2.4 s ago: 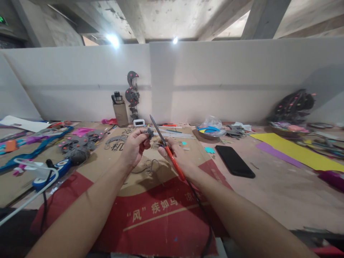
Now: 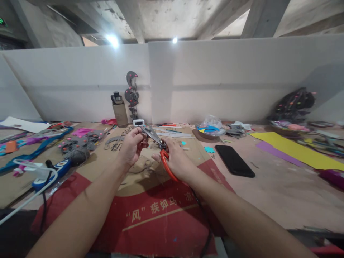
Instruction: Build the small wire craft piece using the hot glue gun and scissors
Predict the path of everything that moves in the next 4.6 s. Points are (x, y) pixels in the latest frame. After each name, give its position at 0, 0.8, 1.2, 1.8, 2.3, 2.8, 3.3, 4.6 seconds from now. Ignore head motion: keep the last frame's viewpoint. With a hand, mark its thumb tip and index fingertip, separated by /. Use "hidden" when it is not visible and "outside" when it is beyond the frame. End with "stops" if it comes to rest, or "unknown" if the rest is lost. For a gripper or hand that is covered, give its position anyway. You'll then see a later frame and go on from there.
red-handled scissors: (162, 149) (162, 149) (161, 149) (162, 149) (162, 149) (178, 140) stops
small gray wire craft piece: (145, 133) (143, 133) (143, 134) (144, 133) (145, 133) (155, 139) (160, 143) (157, 140)
left hand: (148, 138)/(145, 135) (147, 140)/(145, 134) (147, 140)/(144, 135) (147, 140)/(144, 136) (147, 139)/(143, 136) (156, 142)/(152, 141) (160, 146)/(156, 144) (157, 142)/(152, 142)
right hand: (153, 156)/(159, 142) (153, 157)/(157, 144) (153, 157)/(157, 142) (153, 156)/(158, 144) (153, 157)/(157, 143) (164, 141)/(169, 132) (165, 144)/(167, 134) (164, 145)/(169, 134)

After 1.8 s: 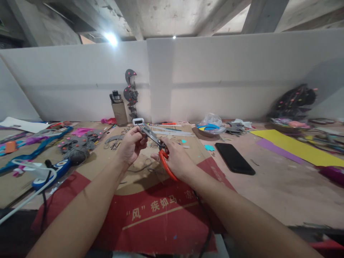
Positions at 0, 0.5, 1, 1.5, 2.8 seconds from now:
red-handled scissors: (162, 148) (162, 148) (177, 138) stops
small gray wire craft piece: (143, 131) (144, 131) (155, 138) (159, 142) (157, 138)
left hand: (146, 139)/(143, 134) (146, 138)/(143, 134) (155, 141)/(151, 140) (159, 145)/(155, 143) (156, 141)/(152, 140)
right hand: (152, 155)/(157, 142) (152, 155)/(156, 142) (164, 140)/(169, 131) (164, 143)/(166, 132) (163, 143)/(168, 132)

